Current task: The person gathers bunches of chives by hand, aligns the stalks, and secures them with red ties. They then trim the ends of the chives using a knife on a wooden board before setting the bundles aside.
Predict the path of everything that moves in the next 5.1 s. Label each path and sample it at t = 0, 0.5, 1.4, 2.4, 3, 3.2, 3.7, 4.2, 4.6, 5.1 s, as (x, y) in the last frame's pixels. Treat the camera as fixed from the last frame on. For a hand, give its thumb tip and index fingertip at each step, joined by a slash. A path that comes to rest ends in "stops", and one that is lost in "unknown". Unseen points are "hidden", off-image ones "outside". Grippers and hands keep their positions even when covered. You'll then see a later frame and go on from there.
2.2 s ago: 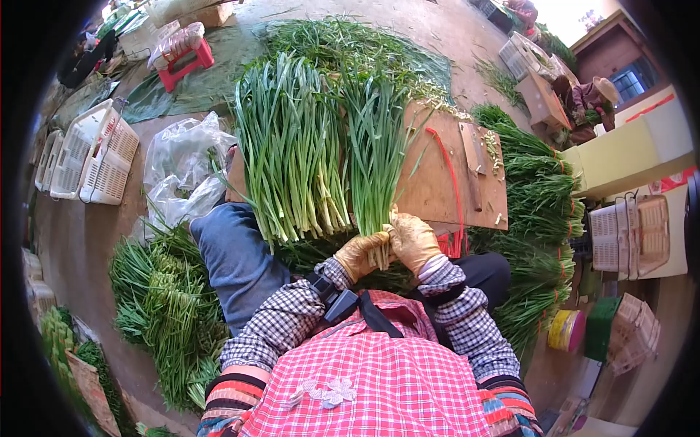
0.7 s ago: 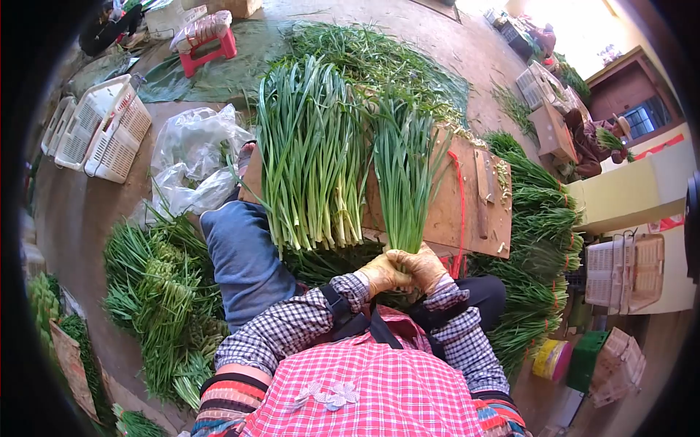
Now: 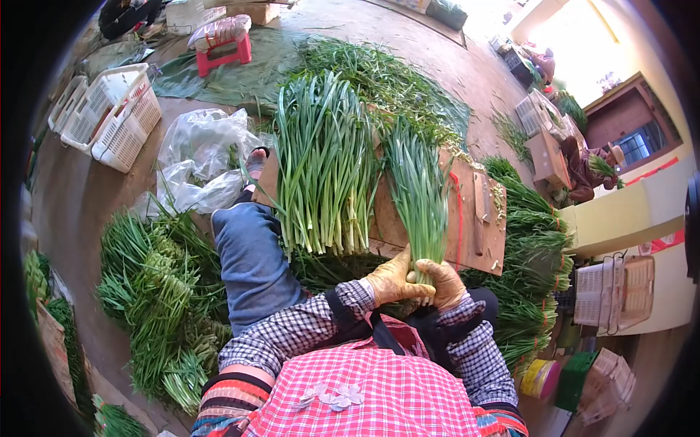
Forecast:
bunch of green chives: (420, 202) (466, 68) (420, 172) (405, 204) (401, 201) (402, 199) (401, 199) (401, 200) (400, 201) (403, 215)
left hand: (433, 296)/(429, 246) (413, 269)/(405, 244) (402, 246)/(405, 248) (398, 266)/(406, 272) (396, 271)/(401, 269) (397, 272)/(401, 269) (399, 272)/(402, 271) (400, 275)/(401, 270) (397, 271)/(403, 275) (390, 252)/(406, 267)
right hand: (424, 263)/(414, 260) (481, 126)/(467, 133) (419, 225)/(418, 222) (403, 256)/(407, 252) (433, 190)/(438, 172) (430, 183)/(435, 172) (430, 250)/(433, 242) (429, 164)/(434, 154) (492, 204)/(483, 215) (401, 280)/(406, 264)

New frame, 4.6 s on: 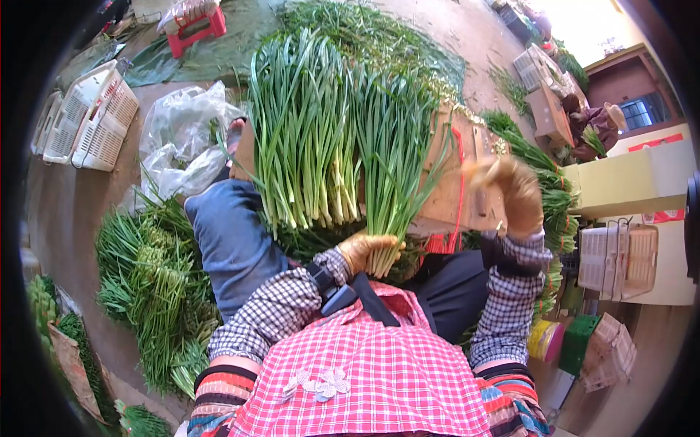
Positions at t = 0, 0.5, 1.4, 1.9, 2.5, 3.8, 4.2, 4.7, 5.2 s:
bunch of green chives: (392, 162) (396, 176) (395, 177) (398, 174) (471, 85) (409, 160) stops
left hand: (393, 240)/(399, 243) (384, 219)/(402, 234) (381, 218)/(402, 233) (390, 231)/(395, 238) (437, 197)/(439, 183) (386, 197)/(423, 206) (377, 193)/(423, 210) (405, 223)/(411, 224) (405, 223)/(416, 211)
right hand: (498, 166)/(488, 178) (398, 249)/(403, 230) (402, 230)/(403, 216) (395, 226)/(389, 218) (434, 182)/(439, 164) (420, 214)/(422, 182) (457, 230)/(453, 235) (416, 228)/(416, 218) (456, 207)/(469, 202)

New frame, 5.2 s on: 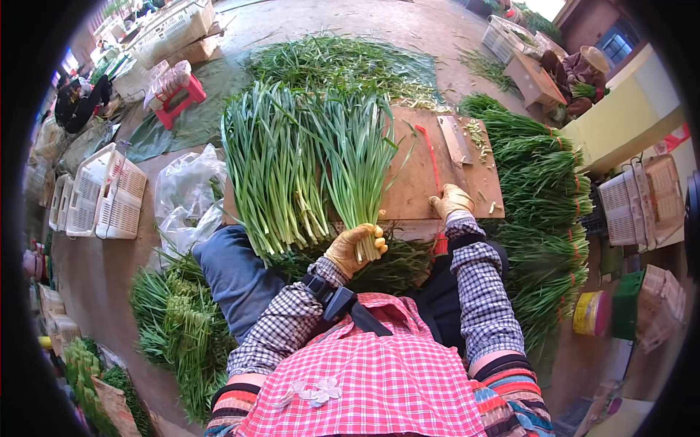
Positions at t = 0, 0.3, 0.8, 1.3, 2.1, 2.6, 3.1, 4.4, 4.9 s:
single chive leaf: hidden hidden hidden hidden (405, 173) (404, 217) (369, 280) hidden hidden
left hand: (365, 228)/(382, 216) (360, 229)/(380, 216) (368, 230)/(384, 229) (372, 231)/(382, 230) (374, 235)/(380, 231) (366, 231)/(383, 231) (359, 221)/(372, 217) (364, 232)/(373, 232) (366, 230)/(375, 231)
right hand: (432, 200)/(447, 192) (398, 195)/(400, 197) (375, 227)/(381, 227) (377, 227)/(380, 229) (387, 191)/(389, 196) (395, 240)/(385, 245) (397, 302)/(400, 293) (378, 239)/(387, 231) (379, 241)/(378, 246)

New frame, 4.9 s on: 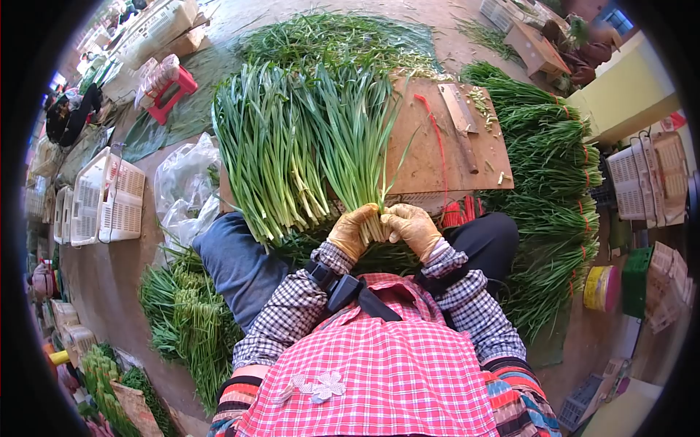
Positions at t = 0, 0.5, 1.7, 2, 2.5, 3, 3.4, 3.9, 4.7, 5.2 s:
bunch of green chives: (355, 147) (356, 148) (349, 147) (355, 143) (333, 15) (410, 94) (419, 128) (420, 133) (412, 132) (409, 129)
red plastic tie: (441, 145) (441, 145) (441, 145) (438, 139) (413, 142) (416, 154) (381, 148) (379, 149) (370, 144) (370, 144)
left hand: (368, 207)/(378, 207) (374, 207)/(383, 210) (365, 213)/(371, 211) (366, 204)/(378, 195) (350, 46)/(367, 42) (413, 165)/(408, 166) (430, 190)/(423, 187) (418, 186)/(388, 173) (395, 160)/(384, 145) (414, 161)/(387, 139)
right hand: (383, 217)/(382, 223) (380, 221)/(384, 217) (379, 182)/(382, 175) (445, 170)/(455, 166) (435, 169)/(436, 170) (431, 165)/(427, 169) (438, 163)/(437, 164) (449, 158)/(445, 156) (427, 159)/(440, 149) (421, 146)/(435, 134)

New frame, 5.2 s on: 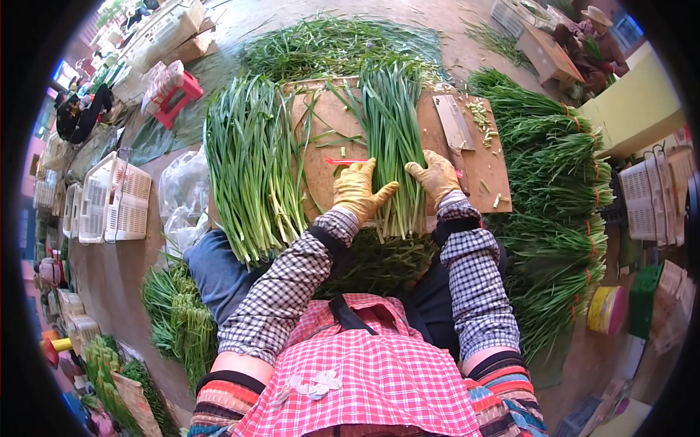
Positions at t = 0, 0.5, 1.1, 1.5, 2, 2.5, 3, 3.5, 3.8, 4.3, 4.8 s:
bunch of green chives: hidden hidden hidden (263, 170) (269, 180) (267, 181) (265, 185) (260, 182) (256, 181) (208, 127) (227, 143)
left hand: (394, 184)/(369, 160) (382, 173)/(372, 165) (236, 228)/(224, 220) (270, 223)/(215, 200) (255, 228)/(212, 200) (257, 228)/(213, 201) (255, 229)/(213, 201) (260, 229)/(213, 203) (258, 230)/(213, 202) (257, 229)/(216, 200) (235, 218)/(231, 206)
right hand: (406, 166)/(425, 152) (415, 171)/(427, 157) (324, 227)/(335, 193) (271, 237)/(294, 188) (268, 241)/(294, 190) (269, 236)/(289, 189) (268, 236)/(280, 198) (255, 244)/(264, 211) (272, 227)/(271, 208) (235, 173)/(241, 127) (256, 187)/(258, 165)

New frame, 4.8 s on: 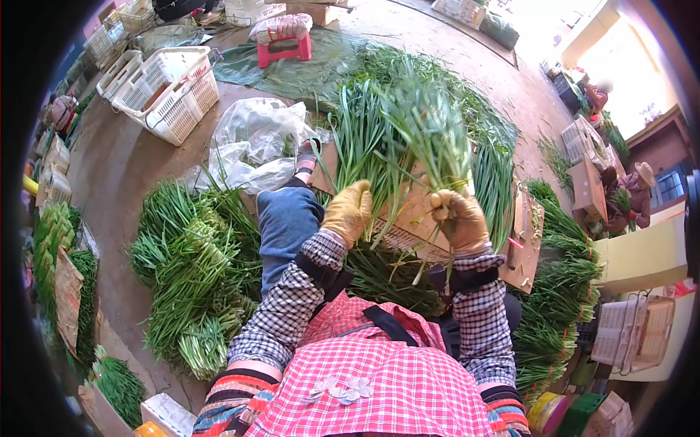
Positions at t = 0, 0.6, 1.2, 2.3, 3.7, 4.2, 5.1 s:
bunch of green chives: (435, 142) (448, 174) (417, 197) (419, 205) (502, 131) (473, 149) (348, 163)
left hand: (370, 195)/(365, 182) (394, 251)/(387, 222) (399, 233)/(415, 246) (402, 233)/(417, 242) (480, 207)/(480, 158) (459, 191)/(463, 168) (355, 165)/(362, 141)
right hand: (449, 192)/(440, 174) (462, 221)/(454, 205) (408, 282)/(422, 247) (447, 254)/(453, 246) (445, 207)/(452, 180) (441, 193)/(453, 170) (437, 273)/(435, 259)

